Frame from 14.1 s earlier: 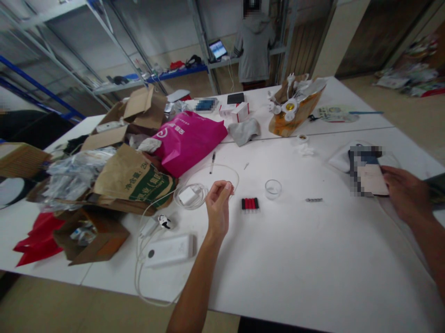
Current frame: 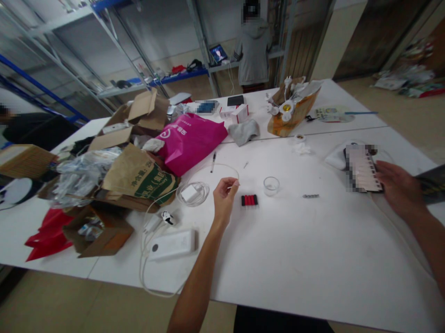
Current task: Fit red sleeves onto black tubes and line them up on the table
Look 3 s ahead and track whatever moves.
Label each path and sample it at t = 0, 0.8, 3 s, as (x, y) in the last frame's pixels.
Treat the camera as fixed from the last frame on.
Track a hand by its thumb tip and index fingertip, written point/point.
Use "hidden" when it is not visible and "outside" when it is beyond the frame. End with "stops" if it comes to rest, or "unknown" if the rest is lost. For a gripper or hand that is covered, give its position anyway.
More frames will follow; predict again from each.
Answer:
right hand: (371, 176)/(373, 165) (354, 168)/(368, 156) (375, 170)/(376, 162)

